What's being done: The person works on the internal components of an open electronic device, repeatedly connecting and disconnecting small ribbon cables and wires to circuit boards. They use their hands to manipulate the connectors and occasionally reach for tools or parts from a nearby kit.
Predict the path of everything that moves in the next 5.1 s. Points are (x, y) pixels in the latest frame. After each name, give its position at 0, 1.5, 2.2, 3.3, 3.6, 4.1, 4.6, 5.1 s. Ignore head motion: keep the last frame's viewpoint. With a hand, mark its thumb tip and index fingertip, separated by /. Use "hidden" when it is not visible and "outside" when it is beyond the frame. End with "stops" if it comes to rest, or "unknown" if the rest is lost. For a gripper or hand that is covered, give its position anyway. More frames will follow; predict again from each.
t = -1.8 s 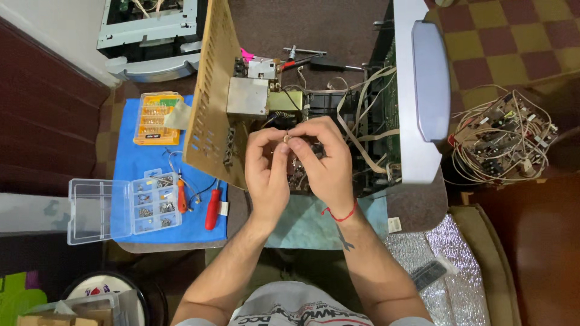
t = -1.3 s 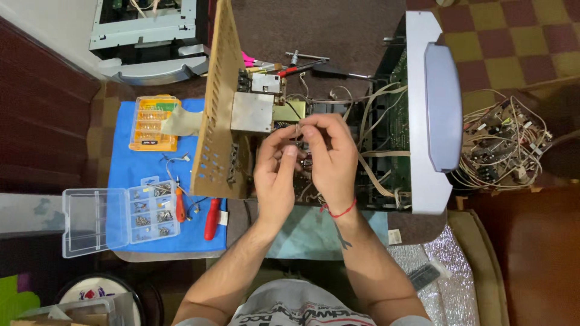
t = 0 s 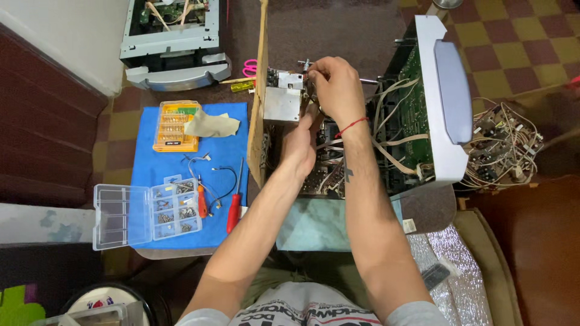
thin black cable with white connector: (310, 98) (312, 97) (315, 98) (321, 136) (328, 149) (328, 132) (316, 139) (314, 140)
left hand: (314, 111)/(313, 103) (315, 105)/(317, 107) (317, 104)/(318, 109) (321, 158)/(320, 135) (325, 173)/(328, 160) (296, 155)/(301, 143) (293, 159)/(303, 146) (291, 162)/(302, 147)
right hand: (314, 72)/(311, 75) (316, 72)/(310, 75) (313, 70)/(311, 76) (337, 130)/(334, 120) (361, 124)/(343, 114) (373, 116)/(364, 103) (339, 124)/(333, 119) (337, 126)/(331, 122)

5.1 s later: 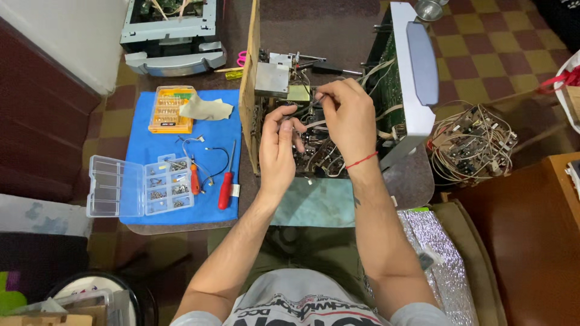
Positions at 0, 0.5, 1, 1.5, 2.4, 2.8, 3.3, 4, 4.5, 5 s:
thin black cable with white connector: (304, 106) (297, 106) (310, 109) (312, 109) (301, 100) (304, 115) (307, 117) (291, 97) (306, 83) (311, 82)
left hand: (283, 123)/(293, 110) (298, 137)/(310, 146) (299, 144)/(311, 145) (303, 134)/(318, 138) (297, 127)/(304, 123) (301, 137)/(313, 132) (293, 140)/(318, 145) (277, 131)/(291, 128) (309, 110)/(300, 94) (314, 108)/(313, 102)
right hand: (324, 95)/(319, 91) (337, 80)/(337, 76) (317, 88)/(315, 83) (311, 117)/(300, 103) (327, 97)/(317, 94) (327, 97)/(307, 89) (322, 100)/(302, 93) (323, 76)/(318, 68) (306, 52)/(297, 50) (303, 46)/(304, 43)

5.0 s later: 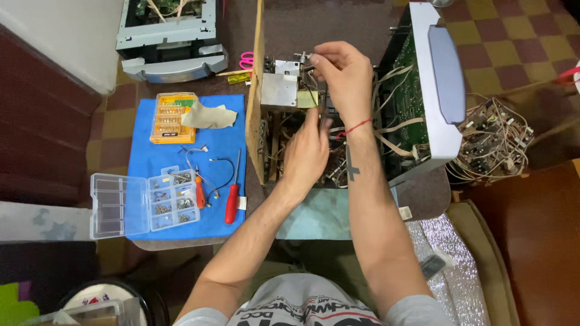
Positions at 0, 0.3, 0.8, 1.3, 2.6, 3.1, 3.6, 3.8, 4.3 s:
left hand: (325, 123)/(323, 115) (320, 133)/(314, 115) (313, 112)/(316, 109) (315, 98)/(314, 88) (317, 101)/(319, 99) (318, 100)/(318, 103) (318, 100)/(319, 99) (319, 100)/(311, 78) (322, 144)/(323, 116)
right hand: (313, 57)/(313, 52) (309, 58)/(306, 52) (311, 58)/(301, 59) (320, 59)/(305, 63) (316, 60)/(306, 42) (319, 62)/(305, 35) (319, 56)/(305, 36) (319, 48)/(309, 33) (326, 58)/(316, 52)

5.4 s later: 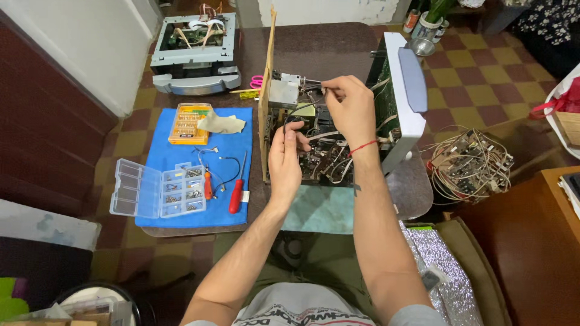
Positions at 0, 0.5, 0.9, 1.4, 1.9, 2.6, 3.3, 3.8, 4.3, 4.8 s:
left hand: (287, 132)/(302, 125) (282, 127)/(299, 115) (306, 129)/(313, 117) (315, 122)/(299, 100) (322, 115)/(303, 98) (319, 114)/(310, 90) (316, 114)/(313, 96) (319, 115)/(317, 96) (318, 116)/(316, 99) (318, 116)/(309, 98)
right hand: (331, 92)/(322, 84) (323, 99)/(314, 92) (320, 80)/(314, 75) (313, 75)/(305, 76) (315, 73)/(306, 72) (306, 76)/(309, 78) (315, 75)/(303, 72) (309, 72)/(303, 74) (312, 74)/(303, 73) (315, 73)/(304, 73)

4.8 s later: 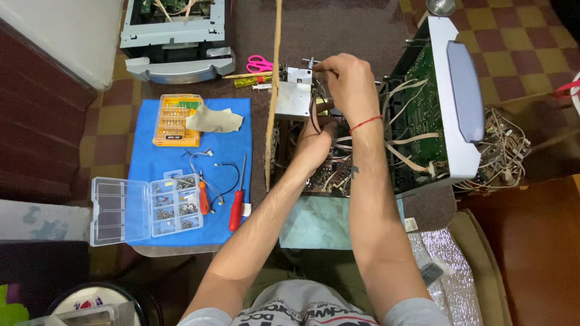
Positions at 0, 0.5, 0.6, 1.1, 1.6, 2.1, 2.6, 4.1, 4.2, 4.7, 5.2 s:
thin black cable with white connector: (312, 109) (312, 108) (312, 108) (311, 105) (312, 108) (313, 109) (313, 110) (313, 109) (312, 109) (311, 110) (318, 119)
left hand: (332, 124)/(321, 98) (332, 124)/(337, 126) (331, 124)/(338, 128) (330, 125)/(337, 127) (332, 124)/(333, 107) (331, 124)/(333, 107) (331, 124)/(332, 107) (332, 124)/(332, 106) (330, 126)/(333, 107) (333, 128)/(325, 96) (326, 158)/(339, 153)
right hand: (331, 72)/(317, 70) (339, 75)/(331, 78) (343, 73)/(333, 78) (340, 69)/(331, 74) (336, 71)/(316, 72) (330, 69)/(318, 67) (337, 70)/(323, 71) (331, 71)/(320, 72) (334, 71)/(320, 72) (332, 64)/(326, 65) (358, 78)/(359, 77)

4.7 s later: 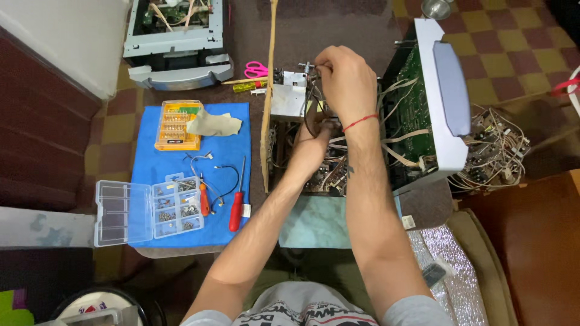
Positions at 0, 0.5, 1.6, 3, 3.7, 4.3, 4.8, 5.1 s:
thin black cable with white connector: (305, 110) (311, 118) (320, 156) (323, 153) (333, 117) (331, 96) stops
left hand: (328, 128)/(319, 98) (320, 157)/(333, 151) (307, 172)/(306, 144) (317, 148)/(313, 147) (320, 137)/(316, 117) (316, 121)/(303, 101) (317, 118)/(307, 101) (317, 118)/(309, 104)
right hand: (324, 66)/(319, 67) (347, 78)/(348, 76) (330, 150)/(338, 132) (325, 151)/(323, 145) (335, 103)/(335, 99) (325, 89)/(323, 82) stops

